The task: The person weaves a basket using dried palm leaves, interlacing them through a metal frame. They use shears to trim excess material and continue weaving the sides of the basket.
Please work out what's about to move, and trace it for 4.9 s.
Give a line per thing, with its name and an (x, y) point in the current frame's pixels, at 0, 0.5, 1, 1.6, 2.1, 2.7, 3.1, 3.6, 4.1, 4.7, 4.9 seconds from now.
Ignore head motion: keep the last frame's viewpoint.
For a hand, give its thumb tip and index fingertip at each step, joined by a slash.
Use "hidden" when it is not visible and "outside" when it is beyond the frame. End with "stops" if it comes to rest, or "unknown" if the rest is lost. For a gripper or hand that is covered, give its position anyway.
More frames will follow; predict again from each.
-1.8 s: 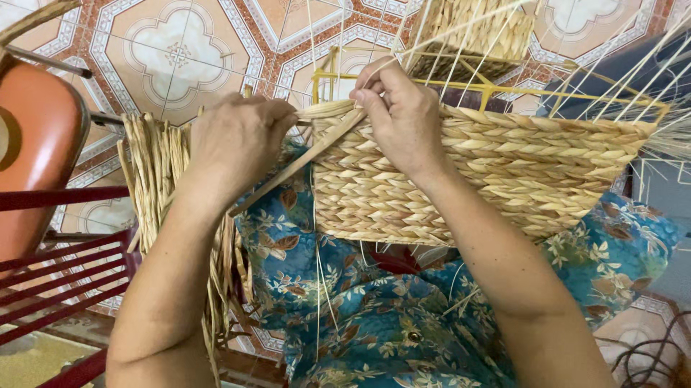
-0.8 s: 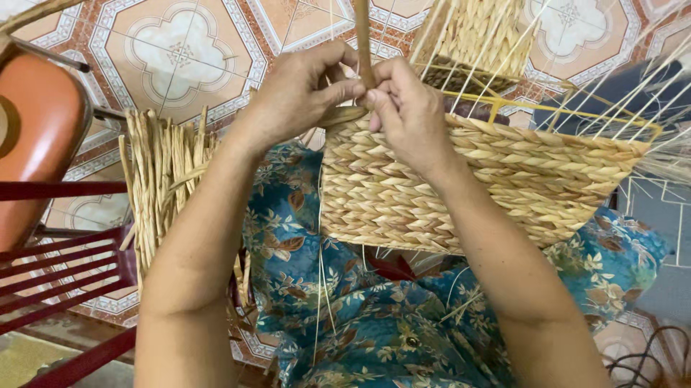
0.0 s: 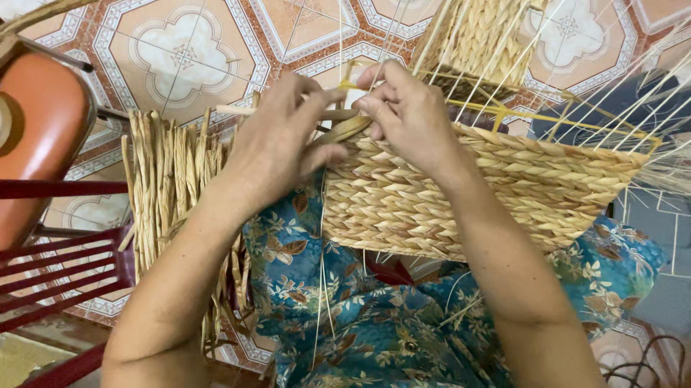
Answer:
long curved dried leaf strand: (337, 133) (205, 79) (251, 41) (240, 51) (258, 40) (281, 24) (304, 26) (336, 24) (380, 117) (277, 74) (212, 77)
short dried leaf strand: (324, 114) (298, 102) (314, 156) (324, 163) (323, 163) (311, 170) stops
left hand: (331, 146)/(331, 103) (302, 127)/(277, 124) (329, 107)/(328, 99) (330, 88)/(332, 90) (335, 102)/(330, 105) (334, 102)/(348, 93) (328, 95)/(335, 101) (315, 84)/(317, 81) (286, 78)/(288, 68) (210, 58)/(224, 66) (107, 55)/(144, 48)
right hand: (367, 91)/(369, 84) (341, 102)/(345, 96) (357, 98)/(359, 87) (354, 97)/(354, 87) (350, 98)/(355, 83) (358, 131)/(344, 102) (375, 128)/(359, 113) (449, 151)/(437, 145) (458, 154)/(446, 150) (429, 149)/(414, 144) (393, 129)/(380, 122)

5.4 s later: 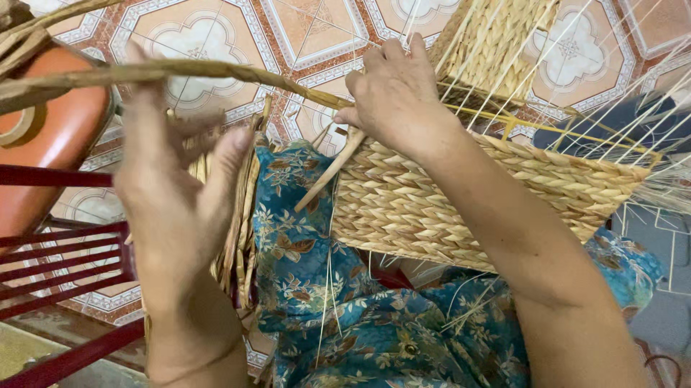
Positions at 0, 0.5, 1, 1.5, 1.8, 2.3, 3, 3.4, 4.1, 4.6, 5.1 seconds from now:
long curved dried leaf strand: (200, 69) (244, 86) (242, 66) (221, 58) (242, 91) (268, 68) (286, 72) (289, 73) (277, 119) (278, 129) (297, 184)
short dried leaf strand: (329, 172) (311, 149) (304, 134) (314, 98) (326, 92) (352, 79) (362, 92) (367, 114) hidden hidden (383, 131)
left hand: (223, 135)/(209, 96) (353, 171)/(326, 139) (352, 125)/(348, 116) (342, 111)/(346, 113) (351, 112)/(359, 113) (370, 118)/(365, 108) (365, 114)/(370, 117) (348, 111)/(362, 119) (335, 115)/(336, 112) (338, 121)/(339, 115) (366, 133)/(374, 111)
right hand: (339, 122)/(364, 91) (338, 113)/(356, 105) (347, 104)/(352, 97) (350, 107)/(349, 99) (364, 97)/(354, 90) (382, 103)/(377, 100) (386, 106)/(376, 100) (378, 114)/(377, 105) (378, 104)/(374, 93) (370, 99)/(370, 88) (389, 155)/(396, 149)

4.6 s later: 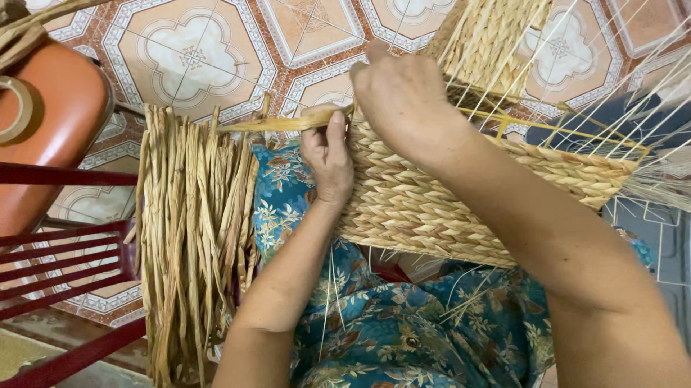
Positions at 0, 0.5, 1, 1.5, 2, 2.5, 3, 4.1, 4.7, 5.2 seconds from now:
woven basket with yellow metal frame: (471, 192) (471, 196) (466, 193) (466, 192) (462, 189) (463, 191) (462, 189) (462, 188) (460, 188) (455, 183)
long curved dried leaf strand: (275, 125) (296, 180) (275, 221) (470, 163) (507, 150) (470, 159) (453, 151) (480, 173) (478, 172) (457, 159)
short dried leaf strand: hidden (384, 127) (384, 128) (389, 142) (389, 142) (389, 142) (389, 142) (405, 97) (412, 110) (404, 110)
left hand: (337, 117)/(337, 111) (365, 130)/(373, 108) (376, 117)/(376, 107) (373, 116)/(366, 106) (377, 112)/(370, 107) (385, 105)/(375, 116) (374, 88)/(377, 92) (386, 102)/(383, 101) (387, 107)/(389, 102) (339, 94)/(348, 103)
right hand: (369, 96)/(369, 85) (387, 152)/(394, 146) (391, 144)/(391, 130) (392, 102)/(389, 89) (439, 144)/(437, 112) (456, 162)/(463, 149) (414, 175)/(413, 146) (395, 114)/(401, 107) (415, 117)/(425, 116) (415, 119)/(431, 125)

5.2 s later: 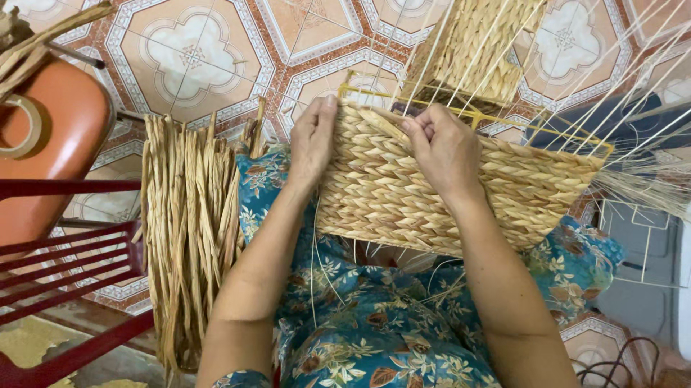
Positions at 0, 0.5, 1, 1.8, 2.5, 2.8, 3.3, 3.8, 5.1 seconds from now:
woven basket with yellow metal frame: (449, 183) (447, 181) (436, 175) (448, 179) (448, 179) (453, 186) (451, 187) (455, 186) (458, 180)
long straight dried leaf strand: hidden hidden hidden (189, 166) (614, 227) (575, 209) (513, 180) (514, 183) (545, 200)
left hand: (328, 96)/(339, 104) (338, 102)/(349, 106) (174, 163)/(171, 161) (200, 182)/(199, 178) (364, 154)/(370, 135) (364, 110)/(363, 94) (369, 106)/(365, 98) (389, 132)/(386, 128) (371, 111)/(366, 105)
right hand: (405, 121)/(422, 127) (408, 122)/(420, 130) (512, 165)/(508, 165) (442, 179)/(437, 166) outside (620, 183)/(632, 168) (404, 127)/(406, 112) (392, 144)/(400, 127) (382, 106)/(394, 103)

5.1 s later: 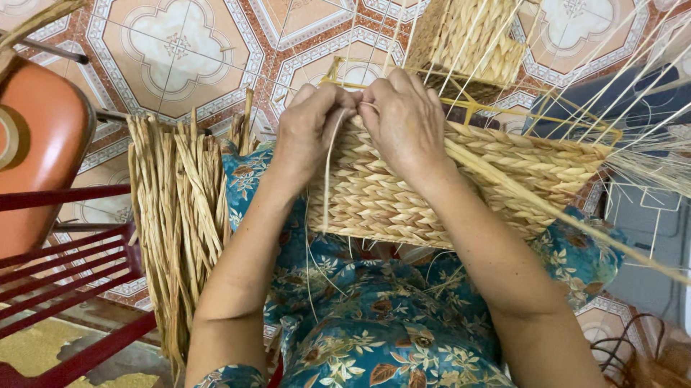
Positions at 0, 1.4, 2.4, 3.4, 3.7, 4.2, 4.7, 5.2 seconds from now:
long curved dried leaf strand: hidden (519, 87) (487, 145) (511, 172) (501, 160) (513, 148) (469, 169) (436, 184)
long straight dried leaf strand: (529, 196) (540, 242) (447, 212) (436, 205) (415, 140) (537, 77) (550, 90) (548, 200)
left hand: (350, 113)/(344, 107) (366, 105)/(364, 100) (363, 78)/(364, 73) (374, 90)/(366, 94) (381, 91)/(377, 87) (392, 107)/(380, 102) (390, 106)/(389, 105) (376, 83)/(385, 71)
right hand: (363, 107)/(374, 103) (403, 73)/(399, 76) (471, 136)/(482, 131) (401, 136)/(422, 117) (396, 137)/(404, 120) (417, 117)/(414, 106) (422, 126)/(416, 118) (441, 136)/(458, 139)

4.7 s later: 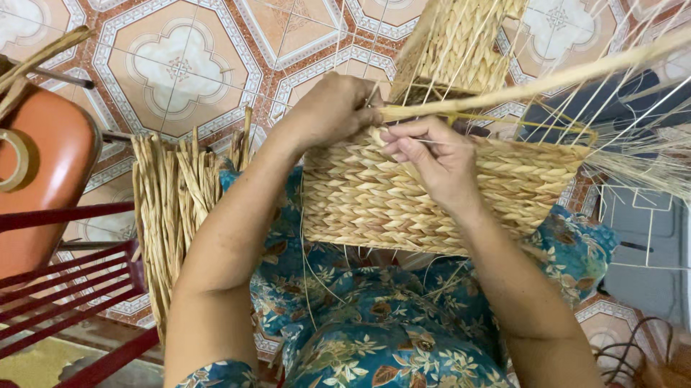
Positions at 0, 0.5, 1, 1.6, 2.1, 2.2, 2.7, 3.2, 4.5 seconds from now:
long curved dried leaf strand: (455, 169) (426, 185) (413, 158) (503, 126) (448, 136) (453, 139) (478, 140) (534, 150) (430, 191)
long straight dried leaf strand: (529, 88) (536, 196) (522, 155) (540, 170) (466, 189) (469, 197) (457, 176) (499, 70) (525, 180)
left hand: (376, 113)/(375, 111) (359, 91)/(367, 79) (384, 108)/(381, 105) (387, 122)/(381, 114) (398, 122)/(403, 111) (402, 122)/(410, 112) (394, 112)/(387, 97) (407, 117)/(400, 108) (415, 108)/(421, 112)
right hand: (405, 130)/(399, 123) (427, 139)/(445, 141) (420, 165)/(418, 156) (416, 99)/(411, 87) (450, 141)/(459, 117) (456, 144)/(463, 135) (446, 176)/(461, 161) (444, 134)/(442, 130) (519, 185)/(493, 163)

